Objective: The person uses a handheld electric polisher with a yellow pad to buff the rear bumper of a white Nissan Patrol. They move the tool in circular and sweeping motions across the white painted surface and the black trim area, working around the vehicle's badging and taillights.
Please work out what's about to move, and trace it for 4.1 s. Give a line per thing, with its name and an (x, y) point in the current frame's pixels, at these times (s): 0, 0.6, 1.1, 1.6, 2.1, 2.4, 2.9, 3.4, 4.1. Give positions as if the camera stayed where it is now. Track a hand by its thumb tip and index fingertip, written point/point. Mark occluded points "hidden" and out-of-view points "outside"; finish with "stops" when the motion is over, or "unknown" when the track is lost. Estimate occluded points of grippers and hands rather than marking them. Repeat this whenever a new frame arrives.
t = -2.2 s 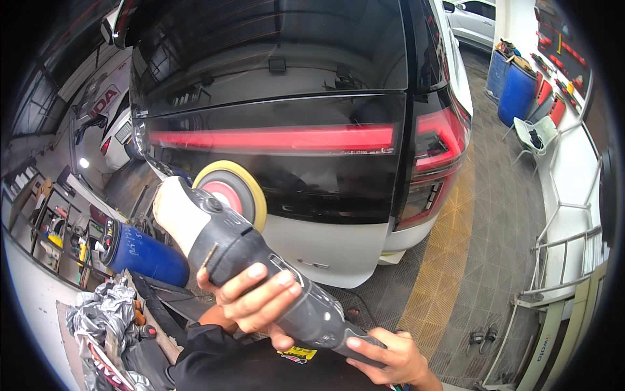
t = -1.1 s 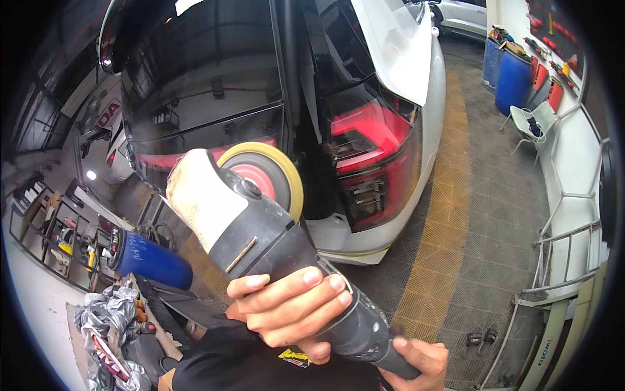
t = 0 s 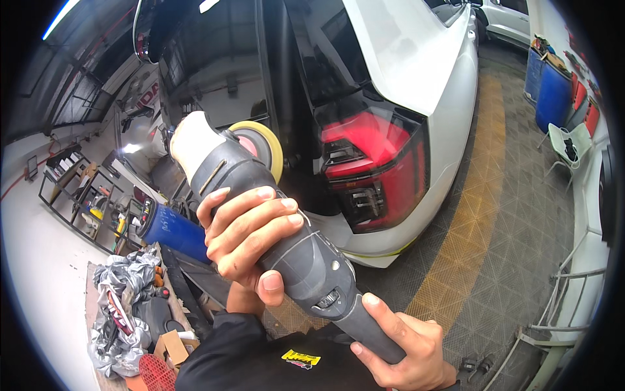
grey electric polisher with yellow pad: (264, 220) (237, 219) (255, 204) (296, 207) (278, 218) (261, 245) (241, 215) (258, 206) (208, 220)
left hand: (282, 273)/(297, 212) (247, 257)/(258, 210) (269, 241)/(276, 192) (326, 261)/(335, 202) (304, 275)/(316, 217) (283, 298)/(294, 251) (243, 281)/(264, 251) (229, 278)/(253, 255) (201, 257)/(216, 237)
right hand: (364, 343)/(370, 294) (333, 325)/(328, 275) (368, 302)/(362, 256) (410, 320)/(419, 273) (386, 333)/(396, 288) (362, 348)/(369, 308) (271, 323)/(288, 312) (239, 309)/(256, 305) (229, 296)/(250, 296)

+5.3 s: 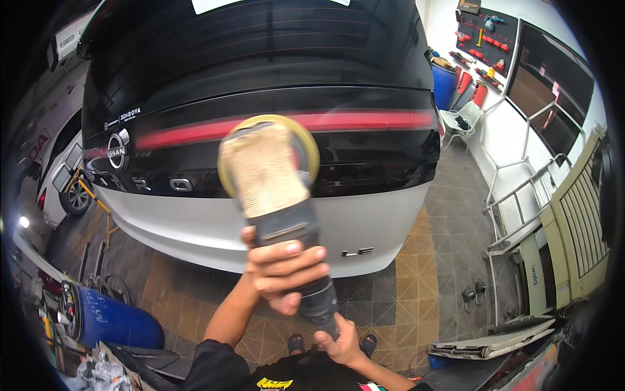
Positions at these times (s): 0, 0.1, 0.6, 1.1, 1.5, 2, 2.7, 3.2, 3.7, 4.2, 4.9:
grey electric polisher with yellow pad: (288, 235) (246, 240) (182, 231) (260, 225) (351, 209) (459, 198) (427, 196) (337, 217) (207, 207) (202, 169) (205, 176)
left hand: (298, 298)/(323, 263) (255, 297)/(278, 262) (180, 300)/(196, 252) (253, 304)/(288, 254) (352, 279)/(389, 238) (459, 248)/(475, 223) (426, 277)/(446, 241) (301, 312)/(327, 273) (162, 274)/(179, 250) (167, 242)/(165, 219) (173, 250)/(168, 220)
right hand: (311, 333)/(320, 321) (286, 332)/(297, 321) (233, 327)/(257, 301) (299, 319)/(317, 302) (363, 312)/(368, 299) (457, 287)/(431, 289) (434, 301)/(408, 298) (316, 340)/(322, 316) (193, 303)/(238, 301) (202, 270)/(251, 258) (197, 272)/(248, 270)

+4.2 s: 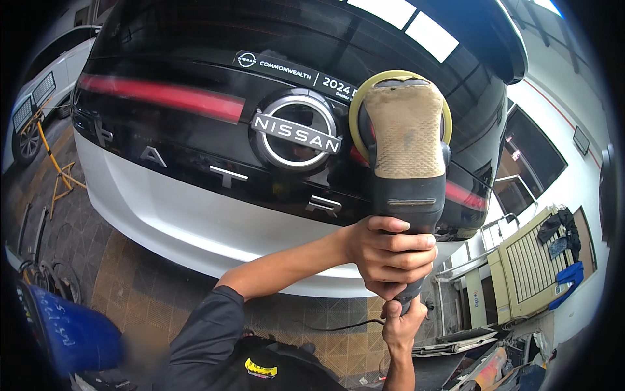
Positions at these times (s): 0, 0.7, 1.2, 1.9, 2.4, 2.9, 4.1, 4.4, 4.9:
grey electric polisher with yellow pad: (406, 207) (419, 218) (429, 240) (396, 212) (396, 215) (409, 227) (435, 238) (426, 256) (407, 258)
left hand: (403, 285)/(424, 264) (413, 292)/(436, 265) (410, 308)/(432, 286) (384, 308)/(413, 277) (382, 306)/(411, 279) (386, 321)/(422, 281) (455, 341)/(475, 279) (455, 351)/(466, 292) (452, 343)/(451, 290)
right hand: (387, 304)/(398, 284) (401, 306)/(403, 294) (399, 325)/(392, 317) (369, 318)/(390, 303) (369, 319)/(393, 303) (381, 337)/(391, 326) (465, 362)/(453, 341) (465, 368)/(446, 355) (461, 355)/(442, 336)

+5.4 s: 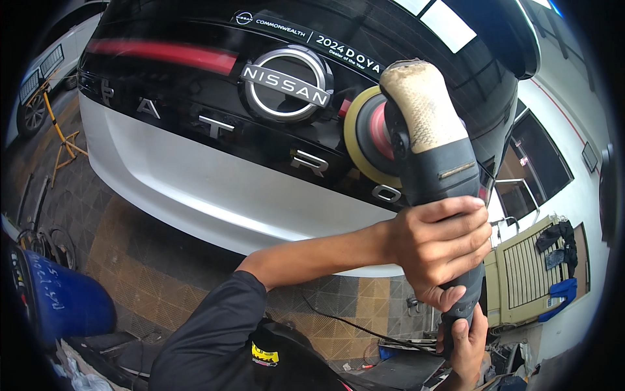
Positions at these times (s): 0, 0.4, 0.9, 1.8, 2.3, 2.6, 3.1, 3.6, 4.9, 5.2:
grey electric polisher with yellow pad: (444, 191) (423, 209) (358, 244) (402, 233) (354, 232) (365, 225) (447, 248) (381, 231) (440, 238) (415, 256)
left hand: (462, 291)/(479, 236) (447, 307)/(464, 251) (406, 331)/(416, 277) (379, 298)/(409, 273) (334, 303)/(367, 274) (343, 296)/(377, 272) (422, 296)/(445, 282) (387, 280)/(414, 252) (451, 263)/(466, 243) (410, 272)/(401, 214)
right hand: (462, 321)/(451, 305) (450, 335)/(443, 313) (413, 353)/(402, 328) (357, 321)/(353, 306) (306, 322)/(321, 304) (315, 315)/(333, 299) (399, 313)/(385, 305) (340, 332)/(329, 319) (423, 312)/(406, 302) (415, 324)/(430, 283)

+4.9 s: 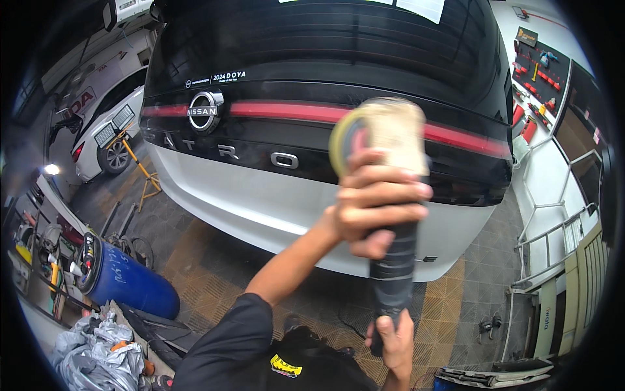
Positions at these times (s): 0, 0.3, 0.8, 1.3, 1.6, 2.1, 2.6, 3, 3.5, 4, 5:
grey electric polisher with yellow pad: (391, 210) (273, 208) (269, 204) (253, 191) (272, 149) (242, 143) (359, 174) (470, 196) (327, 173) (287, 149) (494, 195)
left hand: (389, 239)/(417, 209) (241, 214)/(250, 167) (223, 201)/(226, 159) (209, 202)/(211, 156) (216, 138)/(228, 103) (199, 129)/(208, 101) (329, 174)/(335, 129) (475, 210)/(497, 176) (301, 163)/(298, 111) (229, 147)/(223, 101) (500, 193)/(487, 148)
right hand: (380, 318)/(380, 305) (350, 327)/(362, 267) (357, 294)/(356, 239) (354, 304)/(348, 254) (342, 264)/(345, 207) (307, 244)/(309, 189) (395, 305)/(419, 260) (433, 330)/(464, 303) (372, 310)/(394, 265) (372, 270)/(371, 203) (486, 298)/(503, 270)

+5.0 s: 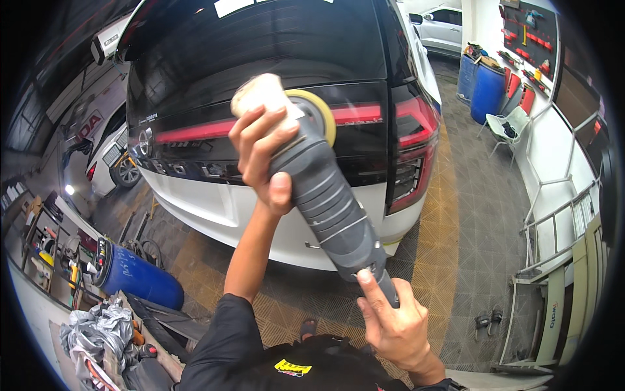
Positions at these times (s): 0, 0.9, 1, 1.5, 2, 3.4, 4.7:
grey electric polisher with yellow pad: (311, 176) (274, 175) (255, 174) (365, 170) (342, 174) (298, 190) (201, 184)
left hand: (286, 175)/(291, 125) (252, 162)/(272, 116) (228, 164)/(249, 119) (359, 145)/(365, 103) (330, 164)/(334, 115) (278, 181)/(305, 142) (206, 214)/(191, 171)
right hand: (363, 303)/(361, 272) (304, 306)/(310, 273) (292, 302)/(295, 269) (387, 307)/(430, 265) (377, 307)/(418, 261) (279, 317)/(329, 294) (222, 290)/(247, 255)

